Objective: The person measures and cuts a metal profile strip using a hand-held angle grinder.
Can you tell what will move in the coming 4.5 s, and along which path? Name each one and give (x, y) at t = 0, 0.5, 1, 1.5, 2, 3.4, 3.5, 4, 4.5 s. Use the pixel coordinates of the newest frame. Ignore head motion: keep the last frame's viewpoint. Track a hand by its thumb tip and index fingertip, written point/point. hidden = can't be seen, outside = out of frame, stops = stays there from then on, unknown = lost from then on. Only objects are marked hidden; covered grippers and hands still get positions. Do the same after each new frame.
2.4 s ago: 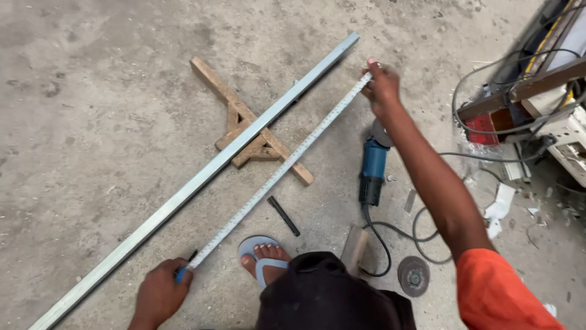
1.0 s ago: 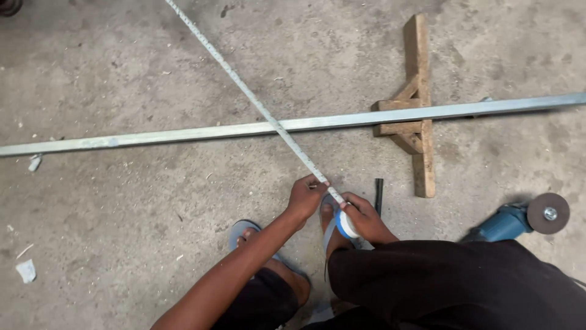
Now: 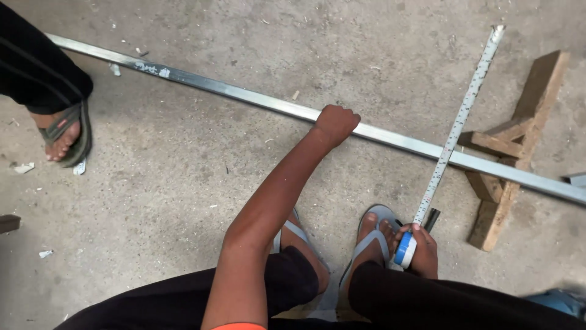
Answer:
long square metal profile: (316, 116) (298, 110) (287, 111) (262, 108) (225, 132) stops
blue and white tape measure: (406, 249) (405, 239) (403, 236) (401, 233) (387, 226) (387, 231) (380, 225) (377, 223) (379, 218)
left hand: (345, 123)/(348, 121) (273, 107)/(274, 104) (268, 107)/(270, 105) (217, 95)/(219, 93) (351, 149)/(344, 141) (106, 114)/(104, 110) (104, 107)/(96, 102) (117, 104)/(105, 101) (123, 102)/(111, 100)
right hand: (415, 225)/(401, 230) (415, 213)/(401, 218) (413, 212)/(399, 217) (411, 209)/(398, 215) (378, 200)/(370, 213) (358, 207)/(368, 219) (354, 206)/(366, 218) (349, 201)/(360, 215) (352, 195)/(362, 208)

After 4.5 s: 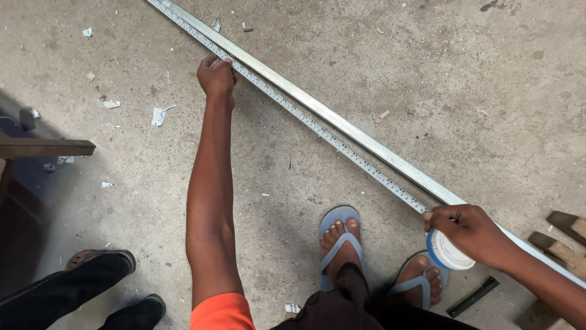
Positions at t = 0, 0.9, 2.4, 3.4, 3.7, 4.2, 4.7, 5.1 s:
blue and white tape measure: (449, 250) (455, 252) outside outside outside outside outside outside
left hand: (229, 60)/(218, 54) (238, 58)/(225, 54) (382, 148)/(393, 138) (386, 155)/(398, 135) (393, 160)/(404, 137) (396, 161)/(411, 133) stops
right hand: (426, 216)/(432, 233) (431, 218)/(438, 235) outside outside outside (553, 300)/(544, 307) outside outside

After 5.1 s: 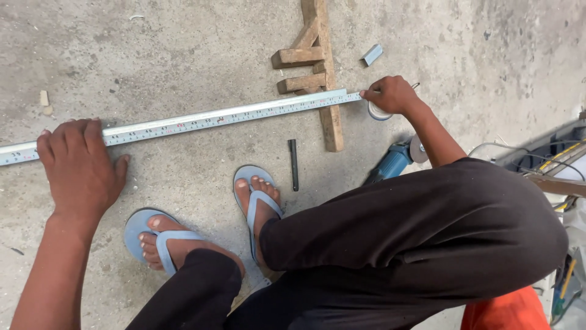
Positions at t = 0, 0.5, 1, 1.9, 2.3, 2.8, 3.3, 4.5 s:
long square metal profile: (124, 129) (124, 129) (124, 129) (124, 129) (108, 160) (209, 112) (210, 110) (333, 76)
blue and white tape measure: (379, 109) (320, 185) (280, 199) (269, 203) (313, 205) (319, 208) (310, 188) (281, 198)
left hand: (122, 159)/(93, 129) (40, 208)/(42, 203) (19, 239)/(5, 255) (173, 238)/(161, 183) (74, 176)/(48, 166) (206, 133)/(191, 95) (140, 135)/(128, 116) (299, 209)/(286, 176)
right hand: (360, 95)/(372, 102) (292, 180)/(296, 180) (260, 196)/(264, 196) (252, 204)/(240, 170) (301, 195)/(302, 167) (306, 198)/(306, 175) (302, 178)/(299, 163) (289, 202)/(286, 186)

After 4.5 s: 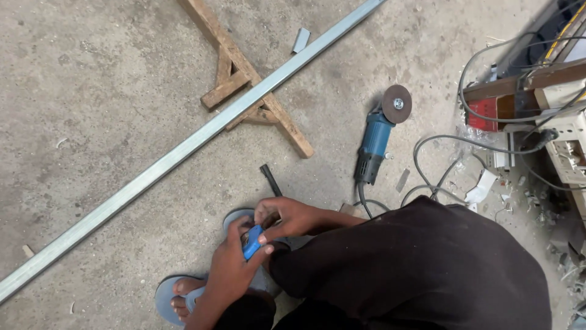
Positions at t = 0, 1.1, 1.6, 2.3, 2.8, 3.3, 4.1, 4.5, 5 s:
blue and white tape measure: (253, 242) (168, 197) (176, 186) (168, 190) (165, 190) (165, 188) (164, 179) stops
black marker pen: (273, 184) (273, 184) (273, 184) (273, 184) (273, 184) (279, 204) (282, 180) (282, 189) (278, 192)
black marker cap: (266, 171) (266, 171) (266, 171) (266, 171) (266, 171) (268, 185) (272, 173) (271, 182) (267, 185)
left hand: (270, 248)/(249, 219) (175, 218)/(194, 180) (178, 199)/(194, 168) (168, 203)/(190, 170) (167, 203)/(185, 171) (177, 202)/(186, 168) (177, 196)/(185, 164) stops
right hand: (262, 241)/(256, 225) (368, 54)/(382, 48) (347, 65)/(356, 53) (339, 78)/(341, 69) (330, 89)/(331, 80) (274, 207)/(265, 194) (272, 177)/(272, 177) (270, 186)/(272, 185) (267, 191)/(264, 187)

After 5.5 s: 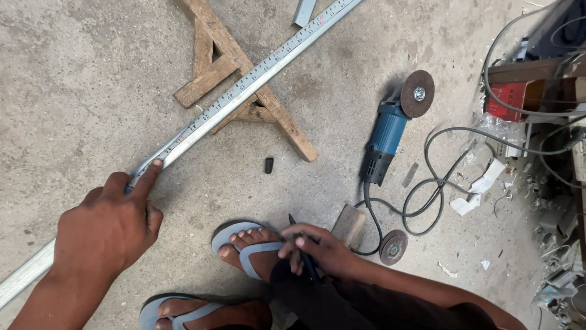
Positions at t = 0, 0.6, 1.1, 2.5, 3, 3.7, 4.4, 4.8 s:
blue and white tape measure: (131, 186) (134, 190) (132, 194) (60, 286) (56, 279) (56, 269) (57, 272) (21, 314)
black marker pen: (305, 252) (357, 87) (338, 54) (298, 213) (188, 208) (162, 205) (141, 185) (152, 184)
left hand: (151, 208)/(155, 164) (152, 212)/(156, 168) (151, 215)/(152, 174) (85, 296)/(88, 254) (75, 289)/(83, 251) (77, 283)/(83, 243) (78, 283)/(84, 246) (51, 329)/(51, 280)
right hand: (298, 241)/(284, 234) (368, 82)/(341, 76) (322, 50)/(317, 49) (281, 215)/(280, 201) (175, 215)/(164, 198) (147, 212)/(146, 199) (159, 198)/(115, 184) (163, 199)/(129, 182)

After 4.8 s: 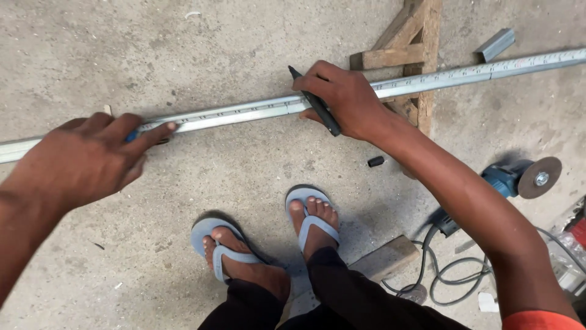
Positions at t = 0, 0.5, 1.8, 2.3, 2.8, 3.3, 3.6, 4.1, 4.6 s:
blue and white tape measure: (133, 137) (13, 193) outside outside (25, 193) (252, 227) (312, 193) (309, 176) (307, 162)
black marker pen: (315, 102) (336, 114) (97, 210) (147, 248) (363, 236) (378, 242) (386, 245) (398, 249) (426, 254)
black marker cap: (375, 161) (375, 161) (375, 161) (375, 161) (375, 161) (375, 161) (375, 161) (375, 161) (394, 177)
left hand: (144, 165)/(166, 126) (20, 210)/(57, 179) outside outside (24, 240)/(17, 187) (258, 254)/(255, 198) (325, 215)/(323, 150) (333, 176)/(342, 147) (383, 178)/(395, 167)
right hand: (303, 120)/(296, 87) (320, 131)/(318, 102) (84, 214)/(74, 202) (132, 251)/(134, 245) (352, 242)/(338, 225) (373, 248)/(382, 235) (382, 240)/(384, 230) (389, 244)/(395, 231) (444, 261)/(441, 242)

